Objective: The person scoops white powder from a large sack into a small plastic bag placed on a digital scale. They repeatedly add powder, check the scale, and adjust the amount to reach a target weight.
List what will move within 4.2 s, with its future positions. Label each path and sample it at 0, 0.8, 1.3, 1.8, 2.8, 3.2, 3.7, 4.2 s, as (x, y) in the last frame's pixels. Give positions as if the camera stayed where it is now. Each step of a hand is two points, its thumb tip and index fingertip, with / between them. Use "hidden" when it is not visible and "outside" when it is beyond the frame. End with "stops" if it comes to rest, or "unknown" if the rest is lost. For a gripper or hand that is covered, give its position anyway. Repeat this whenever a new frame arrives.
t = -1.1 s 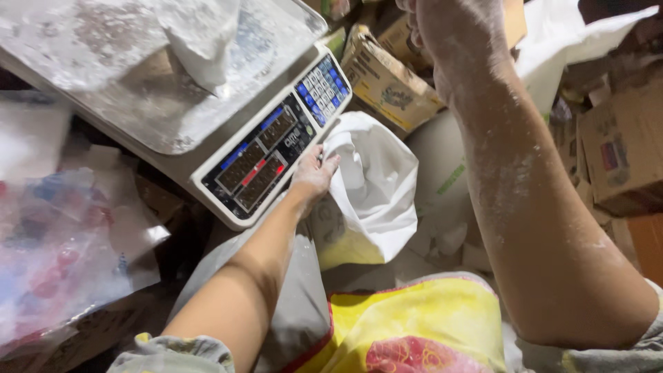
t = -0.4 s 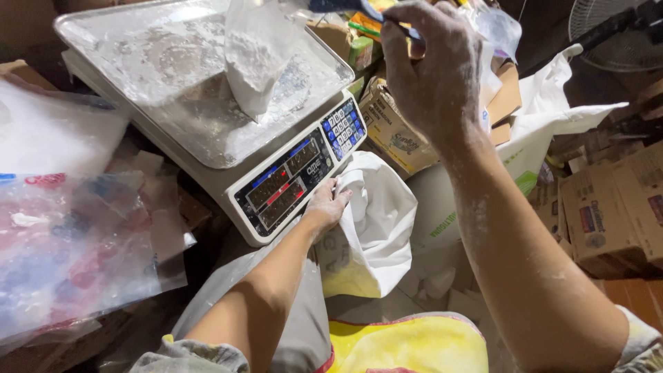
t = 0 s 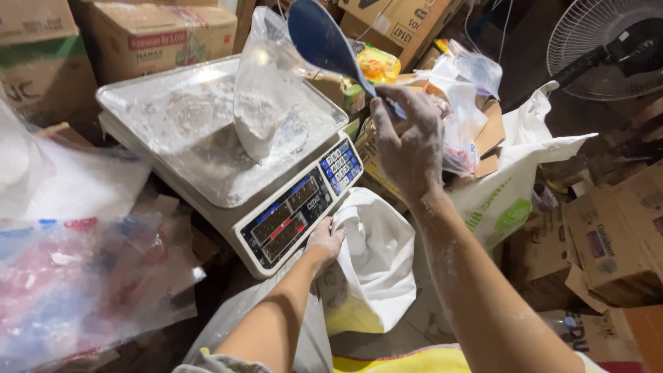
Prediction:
blue plastic scoop: (331, 50) (410, 201) (432, 256) (424, 262) (483, 210) (547, 226) (529, 192) (497, 234)
large white powder sack: (371, 261) (371, 269) (398, 259) (441, 241) (501, 210) (507, 214) (497, 220) (505, 236)
left hand: (344, 230)/(332, 219) (353, 231)/(349, 230) (388, 197)/(392, 199) (393, 154)/(409, 162) (362, 176)/(355, 167) (359, 222)/(360, 207) (389, 234)/(381, 242) (400, 193)/(391, 197)
right hand: (378, 103)/(378, 91) (435, 246)/(426, 244) (450, 298)/(444, 301) (446, 291)/(447, 292) (524, 209)/(520, 203) (571, 198)/(563, 187) (569, 188)/(565, 171) (538, 254)/(541, 239)

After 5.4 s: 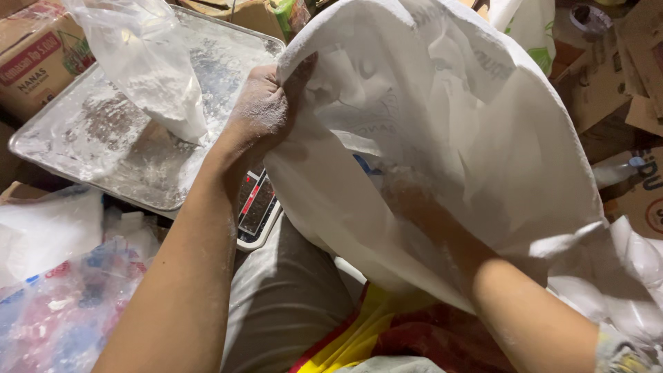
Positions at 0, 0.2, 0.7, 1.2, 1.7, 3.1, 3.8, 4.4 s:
blue plastic scoop: (366, 166) (358, 170) hidden hidden hidden (425, 115) outside outside
large white powder sack: (430, 155) (419, 157) (417, 183) (429, 200) (434, 207) (390, 164) (352, 198) (352, 198)
left hand: (309, 59)/(314, 95) (318, 71)/(327, 96) (349, 108)/(370, 103) (415, 124)/(430, 125) (453, 166)/(458, 164) (317, 100)/(319, 103) (286, 87)/(279, 77) (188, 44)/(27, 1)
right hand: (385, 187)/(386, 182) (367, 196)/(366, 192) (317, 217)/(310, 219) (341, 184)/(336, 187) (374, 180)/(369, 184) (488, 125)/(473, 130) outside outside

